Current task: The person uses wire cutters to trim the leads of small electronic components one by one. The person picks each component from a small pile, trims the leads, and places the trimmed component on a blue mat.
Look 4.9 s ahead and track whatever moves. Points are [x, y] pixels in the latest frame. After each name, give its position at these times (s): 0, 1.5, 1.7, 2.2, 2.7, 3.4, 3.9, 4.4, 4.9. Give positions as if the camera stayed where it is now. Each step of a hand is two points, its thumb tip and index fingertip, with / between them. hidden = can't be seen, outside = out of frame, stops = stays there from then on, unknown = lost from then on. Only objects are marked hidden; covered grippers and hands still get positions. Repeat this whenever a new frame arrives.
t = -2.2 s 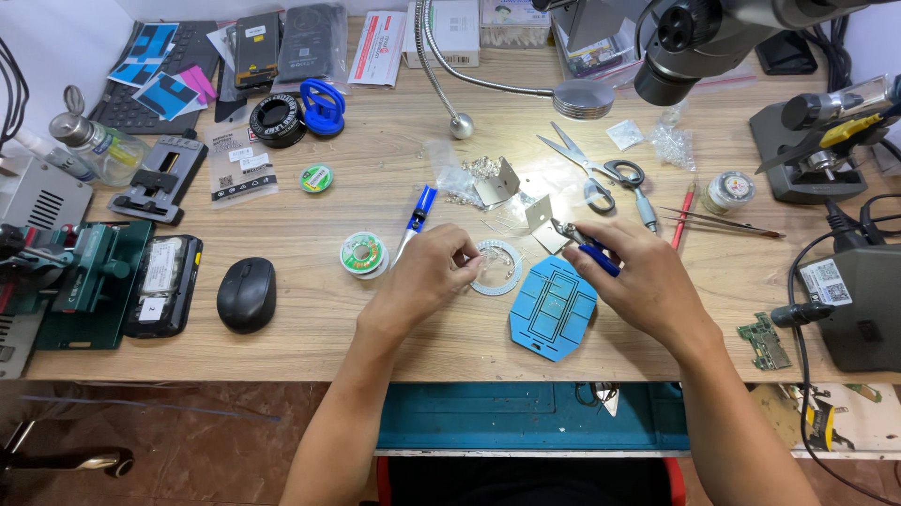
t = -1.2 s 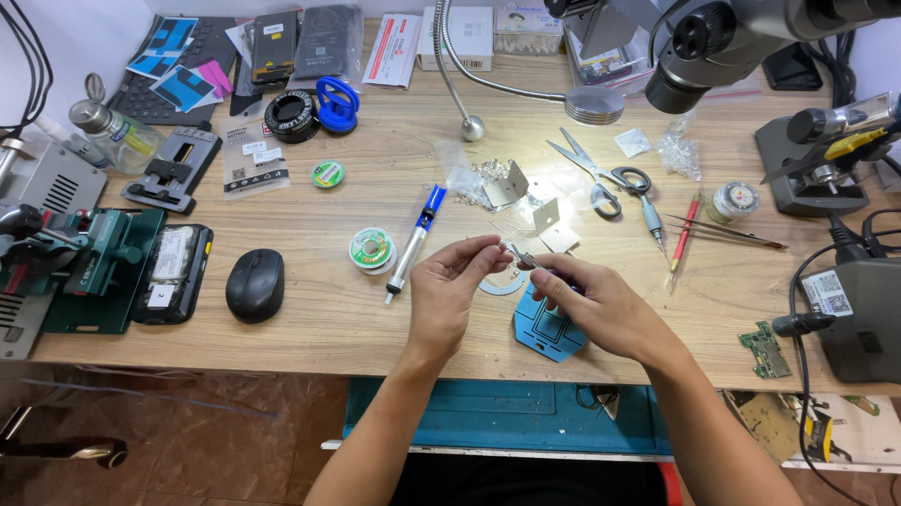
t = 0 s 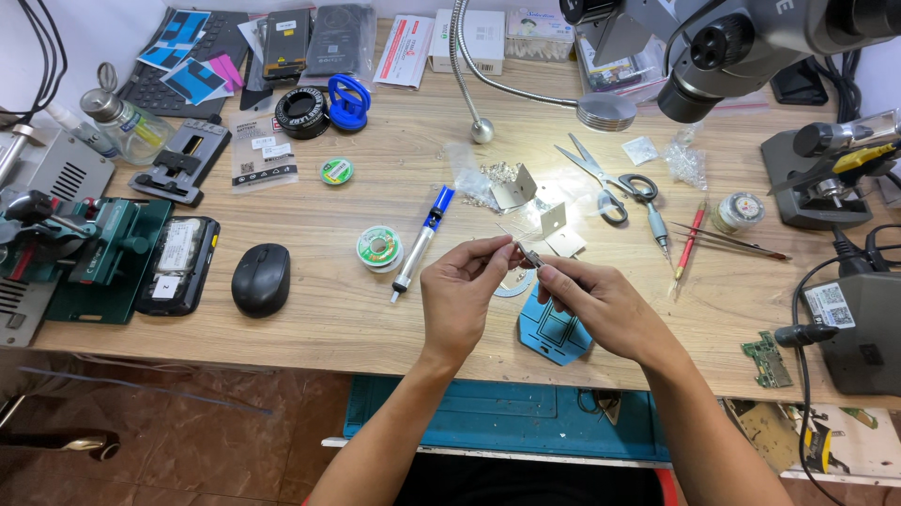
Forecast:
blue-handled wire cutters: [550, 273] [647, 263] [590, 278] [548, 292] [544, 290] [543, 288] [542, 288] [545, 293] [649, 261]
tiny electronic component with leads: [514, 245] [560, 284] [527, 269] [512, 262] [511, 263] [509, 260] [508, 259] [506, 258] [548, 283]
left hand: [512, 250]/[510, 237] [561, 289]/[553, 284] [524, 259]/[522, 255] [501, 257]/[502, 248] [505, 257]/[506, 249] [504, 256]/[504, 249] [503, 257]/[504, 248] [508, 262]/[504, 247] [548, 287]/[550, 284]
right hand: [548, 268]/[526, 278] [626, 263]/[626, 242] [581, 274]/[568, 265] [540, 284]/[523, 294] [536, 288]/[517, 281] [534, 285]/[513, 289] [533, 282]/[516, 299] [530, 289]/[516, 273] [622, 259]/[630, 240]

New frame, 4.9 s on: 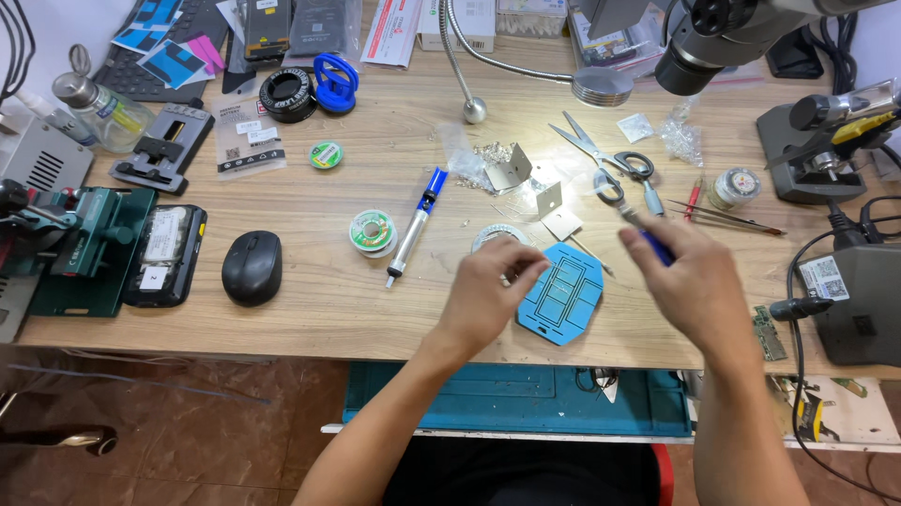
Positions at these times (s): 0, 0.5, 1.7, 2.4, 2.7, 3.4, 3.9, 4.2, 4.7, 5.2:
blue-handled wire cutters: [648, 238] [677, 234] [647, 243] [574, 260] [565, 264] [554, 262] [555, 262] [559, 271] [609, 268] [644, 258]
tiny electronic component with leads: hidden hidden [494, 256] [525, 235] [522, 231] [521, 232] [522, 234] [517, 237] [542, 248] [556, 259]
left hand: [546, 266]/[547, 264] [552, 274]/[554, 260] [497, 266]/[495, 259] [510, 228]/[514, 212] [510, 229]/[508, 219] [520, 235]/[515, 220] [519, 235]/[514, 219] [524, 246]/[513, 221] [544, 252]/[543, 248] [556, 264]/[549, 253]
right hand: [620, 236]/[628, 218] [653, 230]/[658, 207] [624, 242]/[630, 218] [555, 256]/[550, 237] [544, 261]/[533, 245] [546, 256]/[525, 256] [546, 258]/[525, 249] [539, 270]/[525, 249] [586, 268]/[586, 252] [619, 256]/[623, 236]

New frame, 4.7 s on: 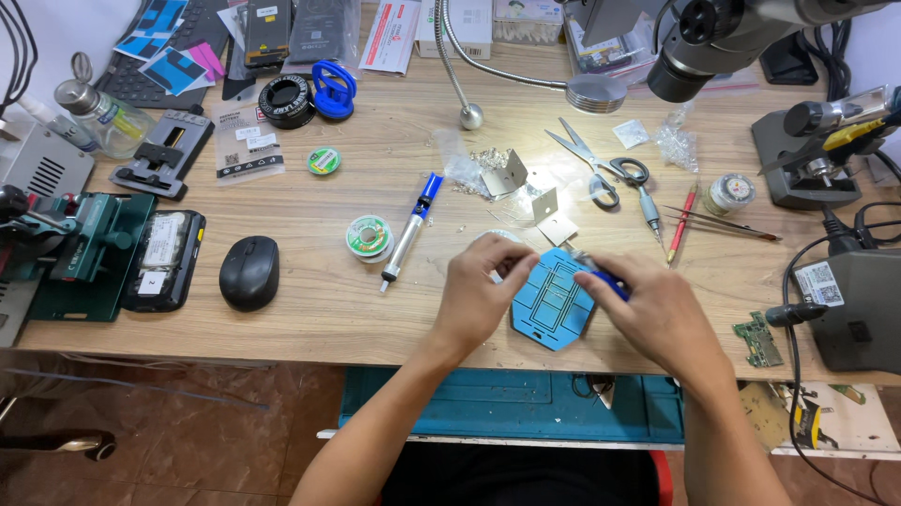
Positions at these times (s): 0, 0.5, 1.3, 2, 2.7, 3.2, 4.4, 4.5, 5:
blue-handled wire cutters: [602, 275] [637, 266] [585, 248] [542, 274] [541, 274] [560, 291] [660, 251] [661, 251] [644, 262]
tiny electronic component with leads: [536, 256] [550, 267] [512, 245] [510, 241] [510, 240] [526, 267] hidden hidden hidden
left hand: [538, 260]/[537, 255] [549, 271]/[543, 261] [507, 246]/[506, 233] [503, 243]/[500, 231] [506, 244]/[503, 231] [522, 263]/[521, 254] [464, 227]/[464, 227] [480, 236]/[479, 230] [515, 258]/[509, 255]
right hand: [580, 275]/[580, 260] [612, 264]/[616, 244] [556, 246]/[561, 223] [536, 268]/[512, 263] [538, 265]/[515, 286] [543, 284]/[529, 272] [637, 248]/[642, 224] [638, 249]/[644, 224] [622, 258]/[626, 233]

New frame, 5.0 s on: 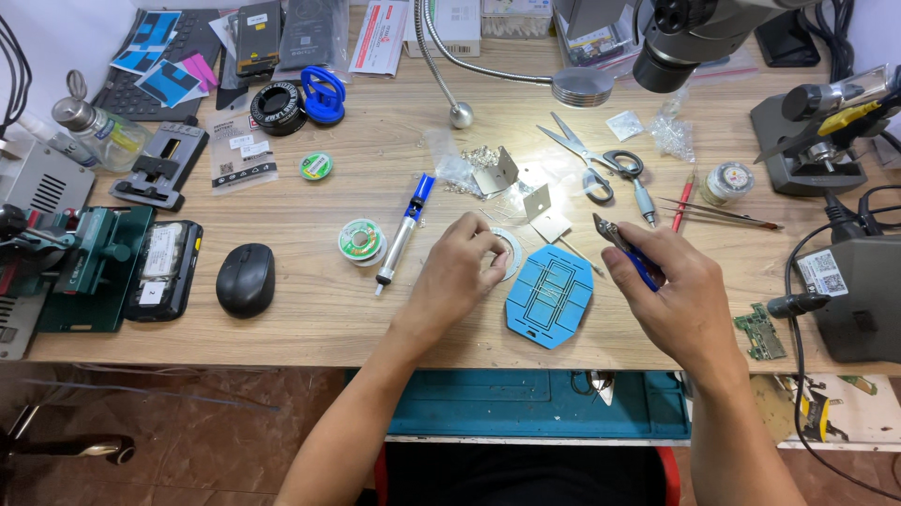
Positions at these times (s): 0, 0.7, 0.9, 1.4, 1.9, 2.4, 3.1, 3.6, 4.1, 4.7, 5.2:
blue-handled wire cutters: [632, 257] [547, 273] [544, 272] [543, 273] [544, 273] [545, 274] [665, 259] [647, 269] [552, 290] stops
tiny electronic component with leads: [501, 254] [509, 243] [507, 242] [507, 244] [507, 246] [510, 247] [554, 281] [551, 274] [521, 255] stops
left hand: [506, 257]/[500, 254] [501, 244]/[502, 229] [496, 244]/[500, 231] [500, 245]/[502, 230] [503, 246]/[505, 230] [504, 247]/[508, 232] [550, 289]/[553, 283] [544, 275]/[549, 267] [513, 258]/[513, 241] stops
right hand: [610, 255]/[615, 229] [534, 269]/[519, 258] [532, 268]/[515, 257] [532, 269]/[514, 255] [535, 270]/[517, 257] [539, 271]/[517, 258] [641, 255]/[649, 235] [615, 261]/[622, 237] [545, 284]/[525, 276] [541, 281]/[519, 278] [539, 280]/[519, 296]

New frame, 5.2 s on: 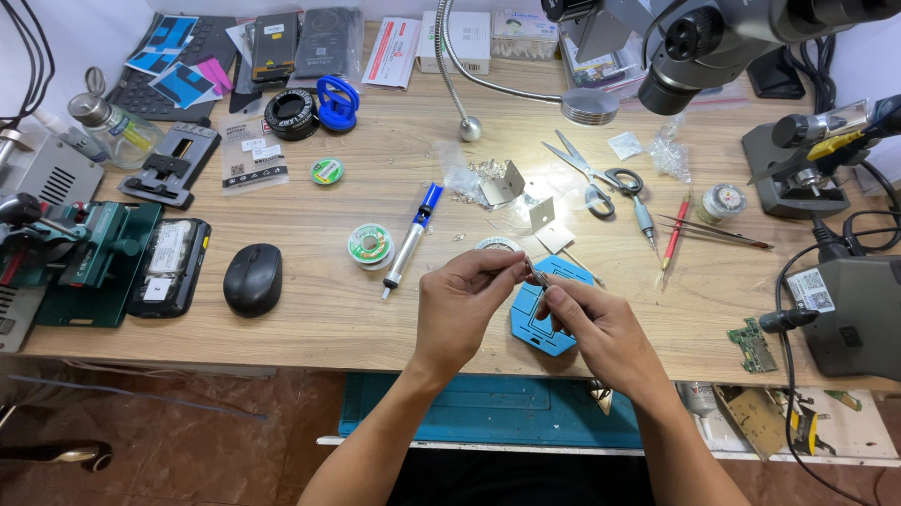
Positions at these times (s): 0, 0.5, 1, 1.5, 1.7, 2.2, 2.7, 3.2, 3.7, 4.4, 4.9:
blue-handled wire cutters: [558, 294] [558, 292] [562, 280] [653, 251] [654, 252] [639, 252] [633, 257] [579, 272] [559, 271] stops
tiny electronic component with leads: [527, 261] [528, 263] [526, 258] [561, 291] hidden hidden hidden hidden hidden hidden hidden
tiny electronic component with leads: hidden hidden hidden hidden hidden hidden [514, 256] [526, 239] stops
left hand: [522, 268]/[522, 250] [522, 267]/[522, 249] [522, 255]/[524, 250] [556, 301]/[564, 286] [528, 275]/[539, 256] [467, 238]/[466, 237] [516, 260]/[512, 255] [508, 227]/[510, 221] [518, 235]/[518, 226] stops
right hand: [549, 287]/[527, 302] [551, 286]/[529, 286] [545, 279]/[535, 265] [630, 250]/[635, 226] [630, 251]/[635, 224] [617, 253]/[621, 226] [605, 253]/[613, 232] [562, 270]/[553, 253] [550, 267]/[533, 257] stops

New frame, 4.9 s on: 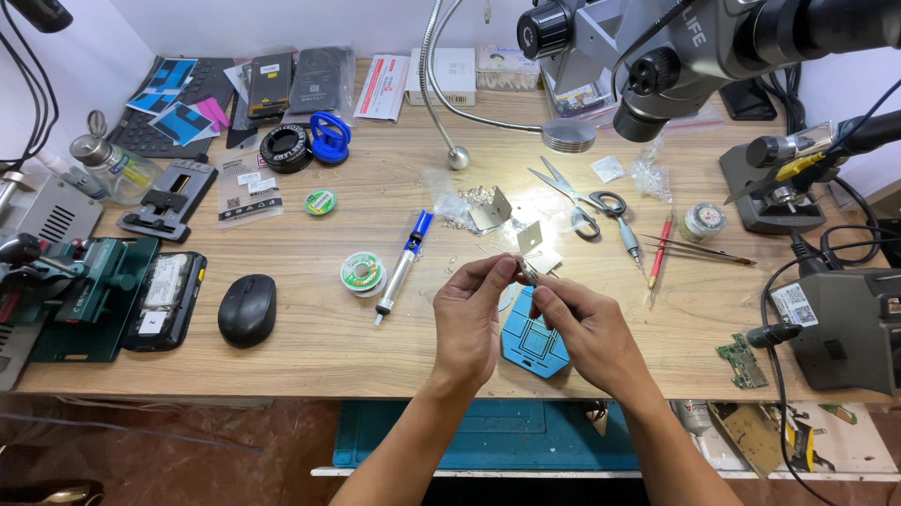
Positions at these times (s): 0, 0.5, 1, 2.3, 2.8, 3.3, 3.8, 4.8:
blue-handled wire cutters: [549, 292] [568, 316] [629, 299] [568, 304] [565, 305] [564, 305] [565, 306] [572, 312]
tiny electronic component with leads: [518, 263] [532, 295] [554, 316] [531, 273] [530, 275] [531, 277] [532, 277] [535, 284]
left hand: [508, 263]/[508, 254] [529, 298]/[531, 288] [553, 320]/[555, 314] [526, 279]/[523, 263] [526, 281]/[522, 267] [527, 284]/[524, 267] [529, 284]/[527, 269] [535, 291]/[527, 272]
right hand: [539, 288]/[519, 279] [553, 315]/[537, 302] [608, 301]/[607, 284] [544, 301]/[535, 286] [546, 297]/[535, 289] [548, 300]/[534, 289] stops

